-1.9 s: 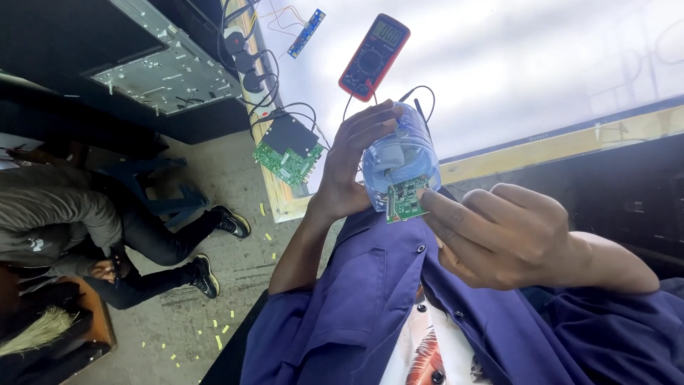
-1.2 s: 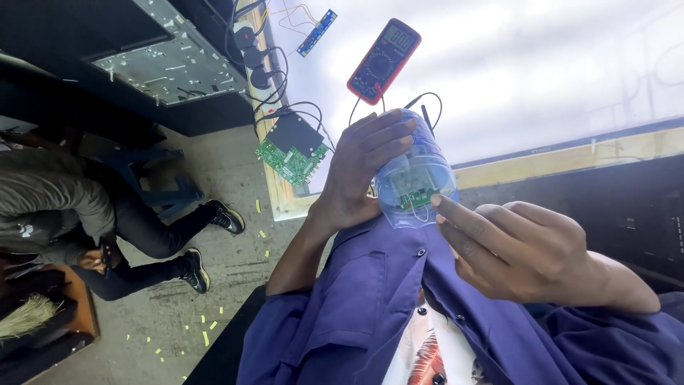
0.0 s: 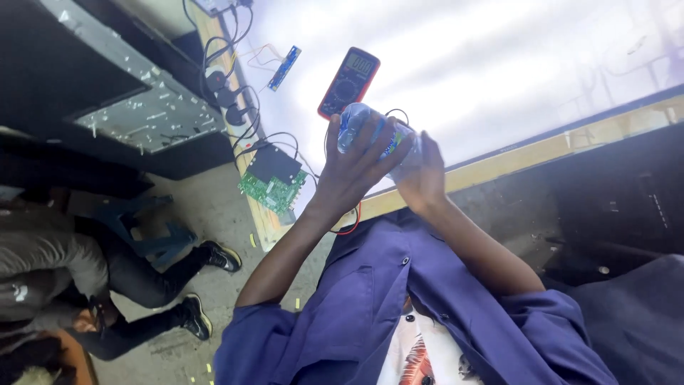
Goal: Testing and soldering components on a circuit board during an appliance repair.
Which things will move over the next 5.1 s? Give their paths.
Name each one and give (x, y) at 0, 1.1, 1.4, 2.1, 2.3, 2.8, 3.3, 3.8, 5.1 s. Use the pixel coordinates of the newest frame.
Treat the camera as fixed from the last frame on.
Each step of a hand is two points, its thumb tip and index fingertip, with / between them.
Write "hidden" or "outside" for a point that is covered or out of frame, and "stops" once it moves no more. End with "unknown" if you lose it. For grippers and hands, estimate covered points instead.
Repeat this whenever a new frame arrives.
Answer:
clear blue cut plastic bottle: (379, 139) (382, 101) (386, 91) (403, 75) (419, 82) (428, 85) stops
small green circuit board with ribbon cable: hidden (422, 134) (440, 117) (471, 93) (484, 90) (504, 94) (457, 75) (436, 70) (475, 81)
thin solder wire: hidden hidden (421, 92) (445, 94) (457, 94) (467, 99) (442, 112) (439, 115) (442, 108)
left hand: (383, 151)/(410, 139) (372, 115)/(400, 85) (379, 105)/(400, 73) (416, 98)/(389, 56) (436, 104)/(407, 66) (432, 131)/(417, 111) (424, 132)/(427, 136) (429, 125)/(434, 131) (423, 128)/(431, 130)
right hand: (425, 130)/(396, 119) (423, 118)/(421, 113) (444, 104)/(440, 101) (479, 83)/(471, 84) (492, 80)/(482, 80) (514, 79)/(502, 82) (464, 62)/(451, 67) (445, 61)/(436, 66) (488, 54)/(466, 63)

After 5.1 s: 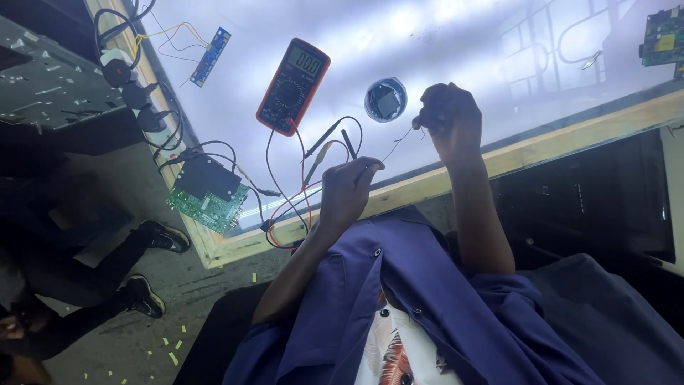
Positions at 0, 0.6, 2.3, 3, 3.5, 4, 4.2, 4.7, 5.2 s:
thin solder wire: (394, 147) (364, 135) (362, 111) (256, 242) (94, 309) (56, 273) (32, 269) (86, 223) hidden
left hand: (373, 166)/(383, 167) (334, 173)/(345, 173) (338, 148)/(349, 150) (223, 259)/(223, 253) (55, 309)/(61, 306) outside/(7, 266) outside (80, 225)/(86, 230) (155, 207)/(155, 209)
right hand: (446, 86)/(422, 95) (408, 71)/(396, 84) outside (283, 222)/(300, 241) (143, 302)/(165, 317) (100, 280)/(119, 297) (62, 271)/(77, 281) (122, 197)/(123, 197) (221, 136)/(221, 134)

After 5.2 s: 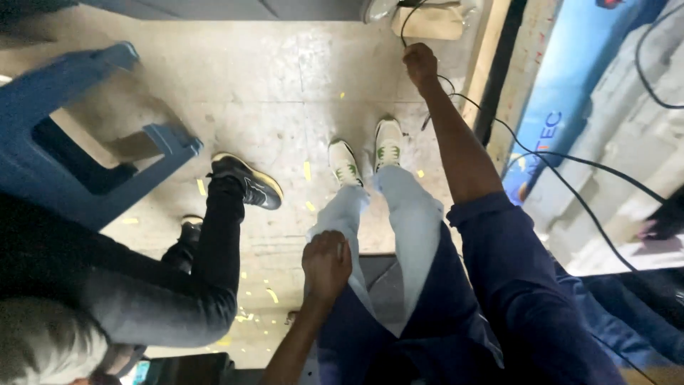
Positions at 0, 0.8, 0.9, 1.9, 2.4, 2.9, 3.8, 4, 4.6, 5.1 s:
blue-handled soldering iron: outside outside outside outside (510, 177) (655, 356) hidden hidden hidden hidden
left hand: (344, 240)/(343, 245) (343, 233)/(339, 234) (343, 230)/(338, 232) (352, 244)/(343, 247) (383, 347)/(373, 355) (547, 337)/(518, 326) unknown
right hand: (407, 58)/(406, 55) (456, 6)/outside (455, 9)/outside outside (556, 222)/(556, 212) outside unknown

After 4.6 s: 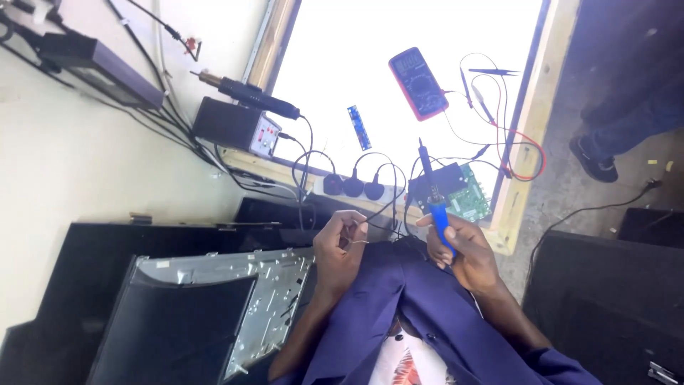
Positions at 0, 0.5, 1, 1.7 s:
thin solder wire: (358, 242) (367, 212) stops
blue-handled soldering iron: (436, 205) (501, 200) (513, 189) (510, 178)
left hand: (363, 223)/(365, 221) (374, 192)/(376, 192) stops
right hand: (449, 227)/(420, 223) (497, 221)/(486, 234) (492, 223)/(497, 234) (490, 212)/(496, 227)

